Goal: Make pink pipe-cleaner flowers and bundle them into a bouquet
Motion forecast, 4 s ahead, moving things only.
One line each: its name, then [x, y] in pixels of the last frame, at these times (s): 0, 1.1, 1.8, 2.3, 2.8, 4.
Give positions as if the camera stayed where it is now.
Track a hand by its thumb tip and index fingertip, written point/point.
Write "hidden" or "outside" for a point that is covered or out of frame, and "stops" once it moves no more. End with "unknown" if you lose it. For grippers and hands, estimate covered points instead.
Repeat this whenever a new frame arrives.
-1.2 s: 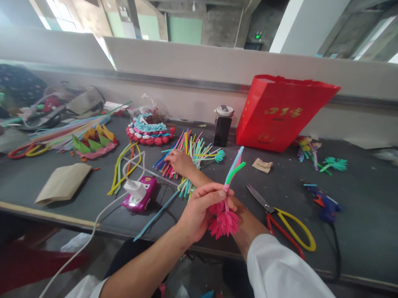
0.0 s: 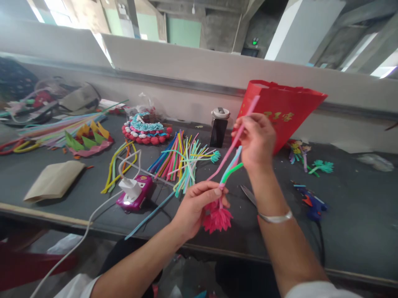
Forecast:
pink pipe-cleaner flower with blue and green stems: [218, 213] [218, 211] [218, 215] [219, 218] [218, 221] [217, 226]
long pink pipe cleaner: [236, 141] [233, 194] [233, 197] [235, 199] [235, 202] [238, 205]
left hand: [222, 191]/[225, 192] [229, 194]/[227, 193] [231, 202]/[230, 201] [231, 205]/[230, 205] [230, 208]/[231, 207] [238, 213]/[236, 211]
right hand: [243, 119]/[243, 120] [238, 197]/[232, 196] [243, 197]/[239, 200] [243, 199]/[237, 200] [244, 203]/[239, 205] [244, 205]/[243, 209]

